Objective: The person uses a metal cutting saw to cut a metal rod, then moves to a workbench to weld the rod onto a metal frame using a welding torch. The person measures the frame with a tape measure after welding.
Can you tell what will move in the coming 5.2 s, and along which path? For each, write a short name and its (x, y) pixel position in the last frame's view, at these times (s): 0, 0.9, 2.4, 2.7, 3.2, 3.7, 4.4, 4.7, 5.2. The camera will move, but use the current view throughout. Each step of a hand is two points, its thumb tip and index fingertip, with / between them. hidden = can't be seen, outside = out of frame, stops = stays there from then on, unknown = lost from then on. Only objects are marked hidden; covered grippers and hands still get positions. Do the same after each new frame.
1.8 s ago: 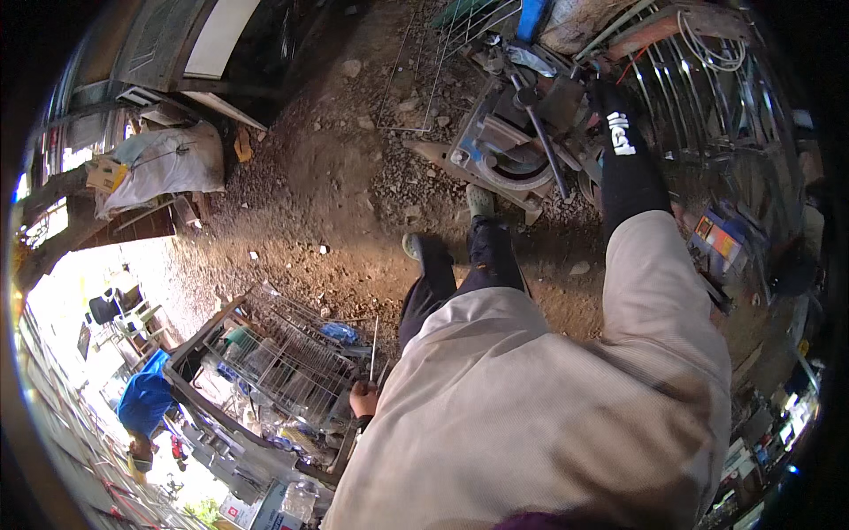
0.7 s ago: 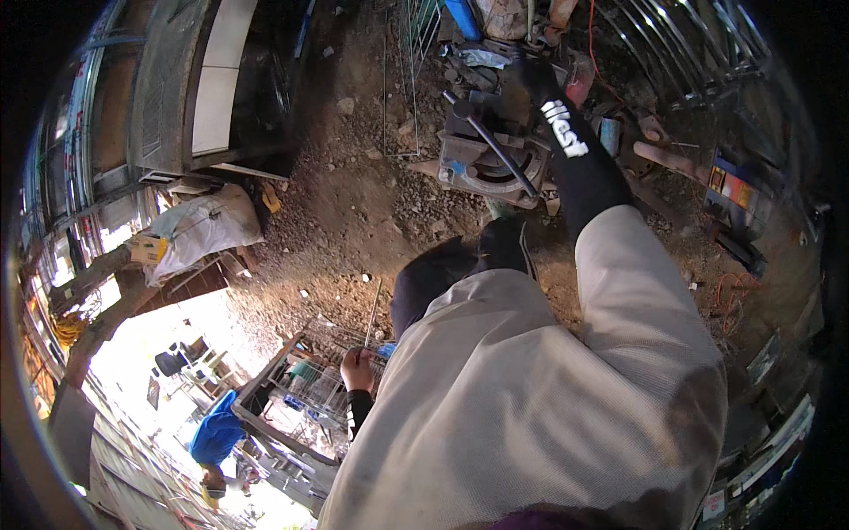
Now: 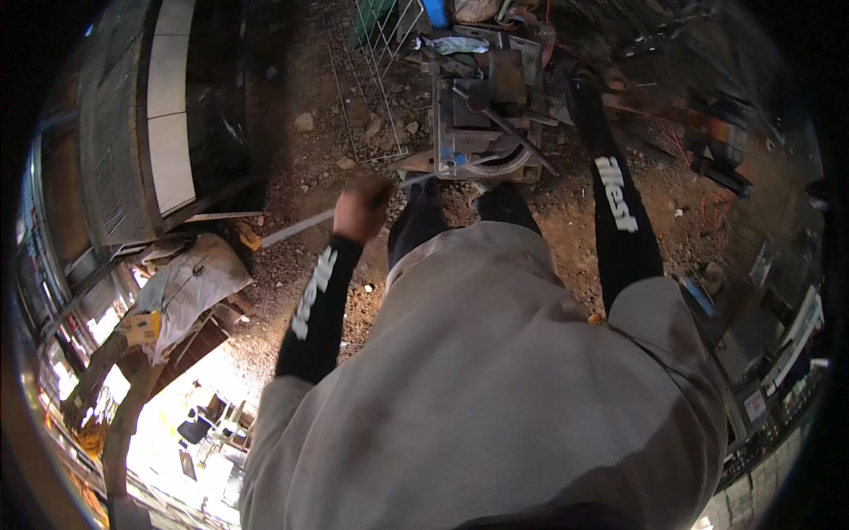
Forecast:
thin silver metal rod: (348, 209) (376, 135) (379, 128) (379, 128) (374, 119) (370, 120) stops
left hand: (386, 192)/(389, 185) (412, 134)/(422, 128) (430, 127)/(430, 118) (427, 126)/(424, 116) (415, 122)/(415, 108) (411, 119)/(411, 108) (411, 121)/(410, 111) stops
right hand: (565, 97)/(558, 69) (522, 163)/(513, 153) (528, 172)/(537, 145) (545, 166)/(549, 144) (539, 156)/(534, 141) (539, 147)/(537, 131) (540, 145)/(539, 129) stops

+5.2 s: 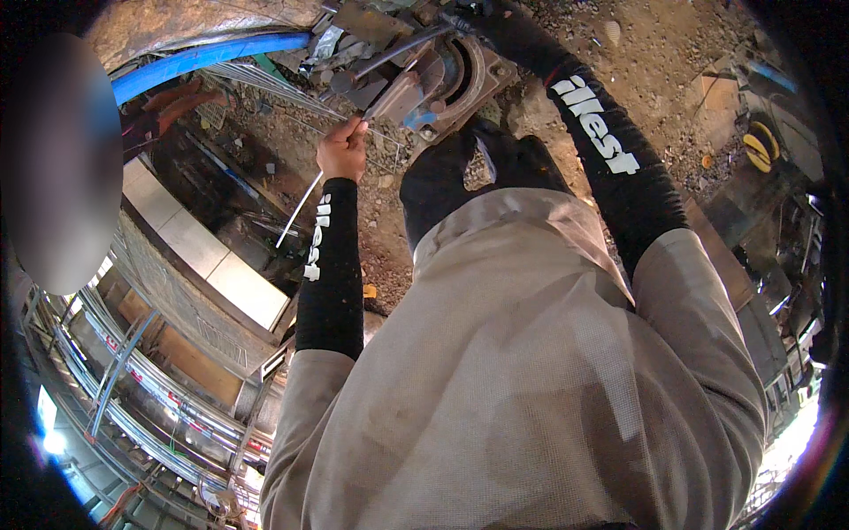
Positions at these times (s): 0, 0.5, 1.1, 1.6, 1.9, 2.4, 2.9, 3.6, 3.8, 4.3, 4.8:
thin silver metal rod: (336, 155) (337, 156) (336, 156) (336, 157) (341, 164) (328, 148) (326, 141) (325, 142) (331, 141) (350, 125) (350, 125)
round steel clamp handle: (397, 50) (398, 52) (398, 52) (397, 54) (405, 55) (375, 33) (373, 29) (384, 28) stops
left hand: (364, 125)/(355, 121) (366, 125)/(357, 115) (366, 125)/(359, 118) (367, 126)/(361, 118) (371, 129)/(365, 122) (364, 119)/(358, 112) (373, 116)/(368, 109) (372, 117)/(368, 111) (369, 120)/(364, 114) (317, 44)/(329, 46) outside
right hand: (459, 37)/(445, 22) (460, 37)/(447, 21) (464, 38)/(449, 19) (465, 38)/(451, 18) (469, 32)/(457, 10) (446, 3)/outside outside outside outside outside outside

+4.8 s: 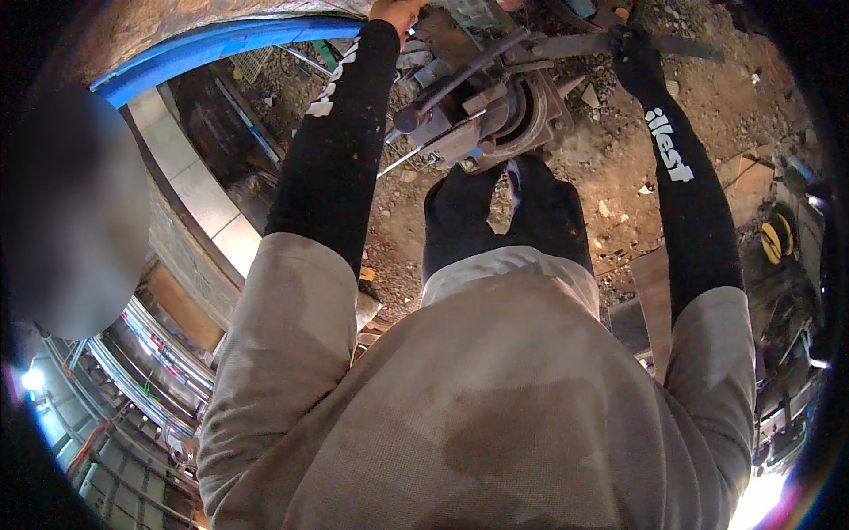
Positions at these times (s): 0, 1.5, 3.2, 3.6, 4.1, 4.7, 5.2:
long flat steel bending lever: (622, 44) (622, 41) hidden hidden hidden (606, 30) (600, 30)
left hand: outside outside/(408, 3) (453, 47)/(423, 35) (446, 21)/(419, 23) (435, 30)/(403, 23) (472, 53)/(419, 28) (483, 61)/(410, 22)
right hand: (617, 39)/(615, 32) (620, 45)/(626, 27) (478, 165)/(474, 151) (480, 153)/(472, 136) (472, 164)/(466, 149) (672, 70)/(681, 38) (673, 40)/(669, 22)

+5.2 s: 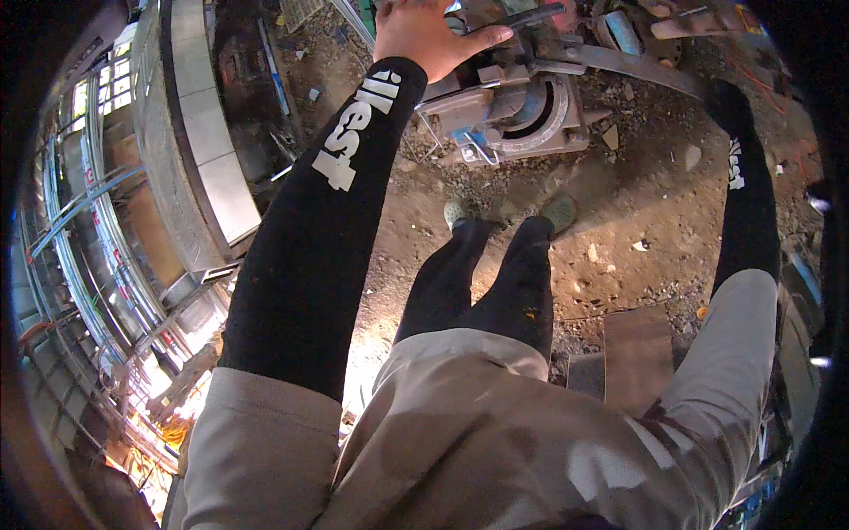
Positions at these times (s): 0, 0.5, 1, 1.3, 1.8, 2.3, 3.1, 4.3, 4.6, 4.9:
long flat steel bending lever: (639, 69) (640, 71) (644, 107) (647, 138) (625, 168) (591, 203) (562, 204) (556, 207) (541, 206) (561, 206)
left hand: (511, 35)/outside (500, 27)/outside (501, 20)/outside (506, 29)/outside (517, 17)/outside (536, 19)/outside (535, 27)/outside (544, 21)/(475, 29) (544, 31)/outside (538, 40)/outside
right hand: (709, 97)/(709, 79) (707, 108)/(707, 96) (699, 155)/(705, 151) (693, 188)/(695, 191) (654, 239)/(658, 241) (590, 270)/(594, 274) (536, 276)/(553, 280) (527, 274)/(538, 279) (505, 271)/(518, 275) (531, 280)/(543, 279)

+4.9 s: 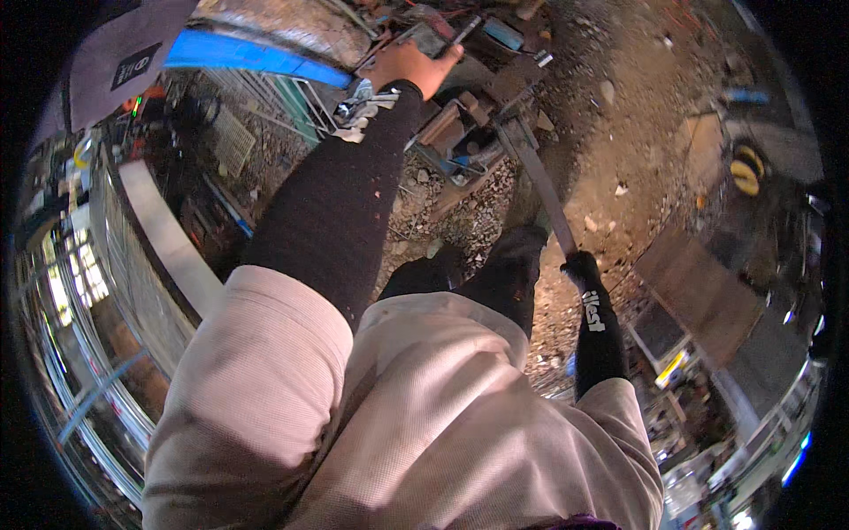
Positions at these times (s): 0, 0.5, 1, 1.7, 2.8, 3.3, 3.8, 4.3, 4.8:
thin silver metal rod: (410, 144) (410, 144) (410, 144) (378, 190) (387, 177) (390, 179) (389, 189) (384, 193) (385, 183)
round steel clamp handle: (523, 87) (523, 87) (523, 87) (442, 74) (452, 82) stops
long flat steel bending lever: (545, 189) (575, 123) (561, 65) (611, 50) (571, 62) (550, 32) outside stops
left hand: (462, 55)/(406, 43) (442, 47)/(397, 50) (425, 44)/(396, 53) (392, 186)/(379, 198) (399, 173)/(389, 189) (399, 181)/(390, 199) (400, 188)/(393, 204) (395, 189)/(390, 205) (397, 183)/(388, 199)
right hand: (561, 268)/(569, 261) (633, 161)/(633, 157) (572, 76)/(577, 56) (457, 73)/(461, 54) (549, 74)/(550, 69) (526, 56)/(525, 60) (404, 44)/(387, 38) (399, 37)/(390, 32) (394, 37)/(388, 35)

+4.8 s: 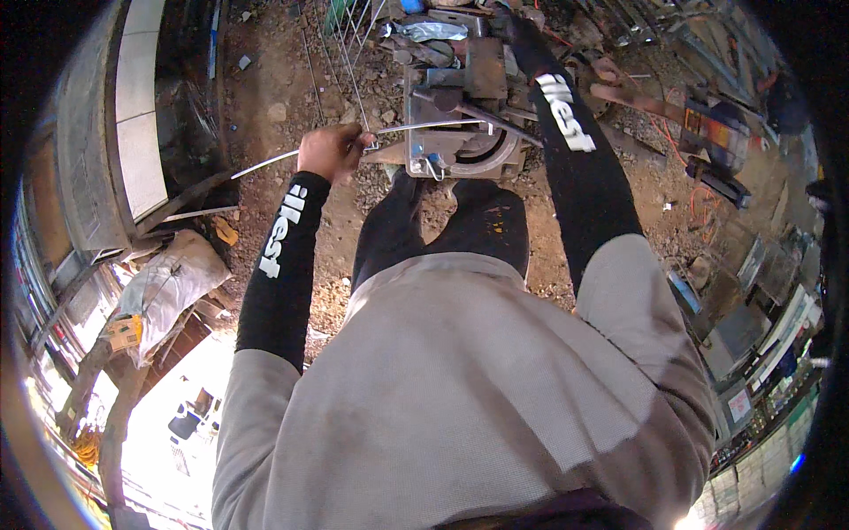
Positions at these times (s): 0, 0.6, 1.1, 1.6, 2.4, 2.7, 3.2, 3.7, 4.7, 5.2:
round steel clamp handle: (490, 118) (490, 118) (490, 118) (490, 118) (490, 118) (490, 118) (489, 118) (497, 103) stops
left hand: (370, 138)/(351, 142) (380, 137)/(357, 143) (373, 135)/(355, 136) (406, 139)/(397, 126) (404, 133)/(399, 125) (405, 133)/(398, 126) (400, 130)/(395, 124) (405, 134)/(399, 128) (397, 132)/(379, 132) (393, 129)/(382, 129)
right hand: (499, 19)/(497, 11) (543, 33)/(536, 27) (488, 146)/(480, 137) (481, 141)/(473, 134) (476, 141)/(473, 132) (510, 156)/(511, 141) (540, 140)/(540, 128) (554, 105)/(545, 95) (481, 137)/(476, 134) (482, 137)/(489, 130)

